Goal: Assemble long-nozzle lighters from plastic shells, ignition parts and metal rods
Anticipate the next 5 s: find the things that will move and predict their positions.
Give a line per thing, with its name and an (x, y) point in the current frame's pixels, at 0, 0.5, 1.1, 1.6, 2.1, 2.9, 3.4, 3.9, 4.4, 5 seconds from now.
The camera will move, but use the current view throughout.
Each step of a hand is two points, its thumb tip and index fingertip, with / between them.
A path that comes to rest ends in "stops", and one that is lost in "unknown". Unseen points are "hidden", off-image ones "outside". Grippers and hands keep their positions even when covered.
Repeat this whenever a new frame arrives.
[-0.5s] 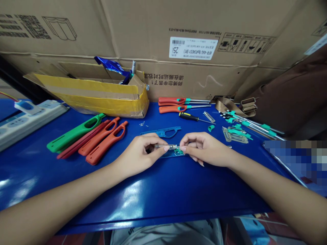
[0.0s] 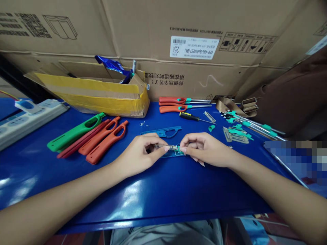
left hand: (169, 148)/(171, 151) (170, 148)/(171, 151) (170, 149)/(172, 153) (171, 149)/(172, 154) (171, 150)/(172, 154) (171, 148)/(171, 153) (171, 150)/(173, 153) (167, 152)/(171, 150) (164, 155)/(168, 153) (166, 152)/(170, 152)
right hand: (177, 152)/(182, 152) (178, 152)/(181, 152) (178, 150)/(182, 152) (179, 150)/(182, 152) (181, 148)/(182, 153) (181, 147)/(180, 150) (181, 149)/(180, 153) (184, 147)/(178, 146) (183, 155)/(176, 148) (183, 155)/(176, 148)

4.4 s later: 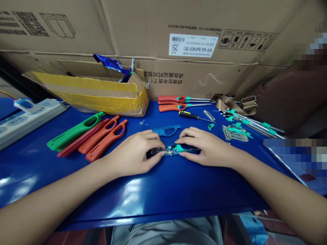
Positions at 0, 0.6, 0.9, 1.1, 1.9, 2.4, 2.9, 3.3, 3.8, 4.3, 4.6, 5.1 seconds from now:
left hand: (163, 153)/(167, 152) (165, 151)/(170, 151) (165, 153)/(168, 152) (165, 153)/(167, 151) (157, 147)/(159, 144) (164, 152)/(166, 151) (163, 153)/(166, 148) (164, 154)/(175, 151) (164, 154)/(176, 151) (165, 155)/(176, 151) stops
right hand: (182, 154)/(175, 146) (182, 154)/(175, 146) (182, 154)/(175, 146) (182, 154)/(175, 145) (181, 173)/(164, 153) (184, 165)/(168, 151) (186, 150)/(177, 145) (183, 150)/(180, 149) stops

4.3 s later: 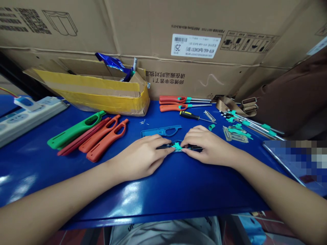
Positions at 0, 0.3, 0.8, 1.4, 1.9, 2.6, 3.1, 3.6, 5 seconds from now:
blue plastic shell half: (166, 131) (166, 131) (166, 131) (166, 131) (166, 131) (168, 132) (171, 132) (174, 139) (173, 148)
left hand: (166, 155)/(177, 151) (165, 157)/(178, 153) (166, 157)/(179, 153) (166, 157)/(179, 153) (166, 156)/(179, 152) (157, 136)/(162, 134) (161, 138)/(166, 127) (163, 144)/(170, 134) (160, 155)/(163, 148)
right hand: (184, 150)/(182, 151) (183, 150)/(182, 150) (182, 150)/(182, 150) (184, 149)/(182, 150) (184, 149)/(182, 150) (192, 137)/(178, 136) (188, 131)/(189, 132) (185, 142)/(180, 132) (181, 155)/(178, 145)

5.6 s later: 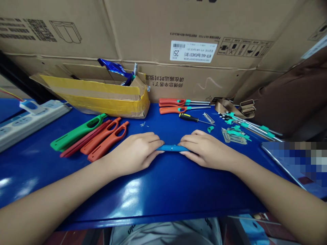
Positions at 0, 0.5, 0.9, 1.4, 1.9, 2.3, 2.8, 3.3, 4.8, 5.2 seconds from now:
blue lighter body with metal nozzle: (172, 149) (173, 141) (174, 145) (173, 153) (174, 148) (173, 147) (171, 149) (164, 141) (159, 132) (161, 133)
blue plastic shell half: (172, 147) (173, 140) (174, 145) (173, 153) (174, 148) (173, 147) (171, 149) (163, 141) (159, 132) (161, 134)
small teal nozzle collar: (211, 129) (211, 129) (211, 129) (211, 129) (211, 129) (211, 129) (211, 129) (210, 129) (209, 122) (214, 111)
left hand: (163, 150)/(164, 147) (163, 145)/(166, 143) (171, 141)/(171, 150) (174, 162)/(178, 154) (167, 156)/(171, 149) (164, 154)/(170, 148) (164, 154)/(167, 149) (162, 145)/(156, 150) (162, 137)/(163, 132) (164, 139)/(166, 129)
right hand: (182, 153)/(177, 149) (188, 142)/(188, 142) (185, 150)/(177, 140) (183, 156)/(177, 155) (188, 150)/(190, 153) (185, 152)/(190, 151) (182, 152)/(188, 151) (214, 126)/(207, 126) (205, 125)/(204, 124) (206, 113)/(209, 114)

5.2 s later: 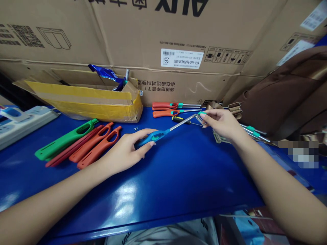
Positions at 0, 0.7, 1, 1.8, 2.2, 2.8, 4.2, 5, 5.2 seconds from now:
blue lighter body with metal nozzle: (153, 137) (154, 138) (155, 138) (156, 141) (160, 143) (160, 147) (162, 146) (163, 140) (164, 138)
blue plastic shell half: (153, 137) (154, 138) (155, 138) (156, 141) (160, 143) (160, 147) (162, 146) (163, 140) (164, 138)
small teal nozzle collar: (203, 114) (205, 112) (204, 113) (199, 116) (179, 134) (178, 139) (183, 140) (185, 135) (188, 132)
left hand: (156, 143)/(159, 133) (157, 145)/(160, 135) (157, 144)/(161, 134) (159, 147)/(162, 137) (162, 149)/(165, 139) (162, 154)/(167, 145) (158, 152)/(161, 145) (156, 144)/(157, 138) (157, 144)/(155, 137)
right hand: (196, 116)/(199, 117) (202, 110)/(204, 113) (202, 112)/(203, 114) (199, 114)/(199, 116) (181, 130)/(182, 133) (176, 140)/(174, 140) (183, 143)/(181, 142) (184, 138)/(182, 137) (187, 135)/(185, 134)

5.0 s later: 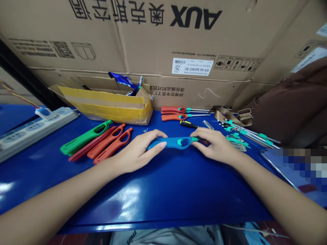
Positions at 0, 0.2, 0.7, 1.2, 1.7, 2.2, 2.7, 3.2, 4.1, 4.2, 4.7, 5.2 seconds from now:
blue lighter body with metal nozzle: (172, 143) (174, 141) (174, 148) (176, 149) (179, 150) (177, 152) (175, 154) (174, 154) (189, 158) stops
blue plastic shell half: (172, 143) (174, 141) (174, 148) (176, 149) (179, 150) (177, 152) (175, 154) (174, 154) (189, 158) stops
small teal nozzle collar: (194, 140) (197, 137) (193, 144) (196, 145) (200, 146) (198, 146) hidden hidden (209, 153) stops
black and yellow screwdriver: (194, 126) (194, 126) (194, 126) (195, 130) (204, 122) (187, 118) (168, 131) (169, 130) (198, 137) (197, 137) (200, 137) (202, 137)
left hand: (166, 146)/(167, 141) (167, 147)/(165, 139) (166, 152)/(169, 145) (167, 155)/(168, 148) (167, 155)/(170, 148) (165, 159)/(171, 151) (165, 160)/(170, 152) (166, 160)/(171, 152) (175, 148)/(174, 156) (175, 145)/(175, 159) (177, 154)/(178, 157) (178, 155)/(179, 156)
right hand: (193, 142)/(191, 141) (195, 139)/(194, 139) (195, 135)/(195, 133) (192, 133)/(191, 126) (197, 125)/(199, 122) (187, 114)/(188, 117) (163, 130)/(166, 128) (166, 128)/(169, 127) (203, 120)/(207, 120) (201, 122)/(206, 120) (206, 122)/(210, 120) (207, 122)/(212, 120)

